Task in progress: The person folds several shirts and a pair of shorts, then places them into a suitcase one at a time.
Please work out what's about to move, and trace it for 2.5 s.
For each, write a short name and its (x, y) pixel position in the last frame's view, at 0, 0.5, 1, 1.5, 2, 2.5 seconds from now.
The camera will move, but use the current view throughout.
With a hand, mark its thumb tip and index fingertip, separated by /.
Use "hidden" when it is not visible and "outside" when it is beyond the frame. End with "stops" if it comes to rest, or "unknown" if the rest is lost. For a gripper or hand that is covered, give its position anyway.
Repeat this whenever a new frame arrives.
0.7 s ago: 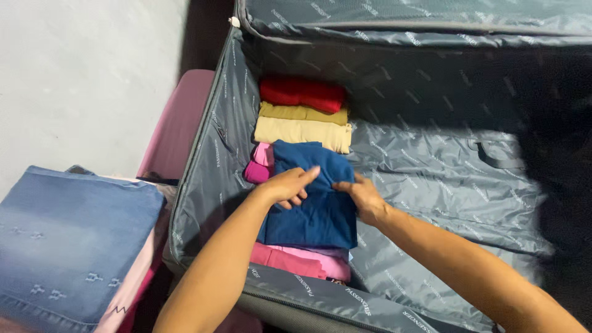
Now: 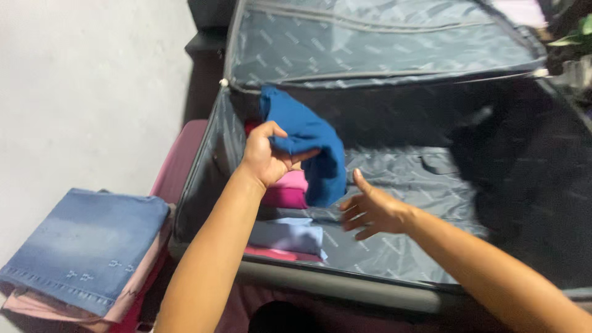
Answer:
folded dark blue shirt: (307, 143) (339, 150) outside outside outside outside
left hand: (282, 130)/(309, 124) (249, 183)/(277, 157) outside outside outside outside
right hand: (356, 171)/(340, 212) (414, 87)/(386, 96) (139, 321)/(131, 283) outside outside outside

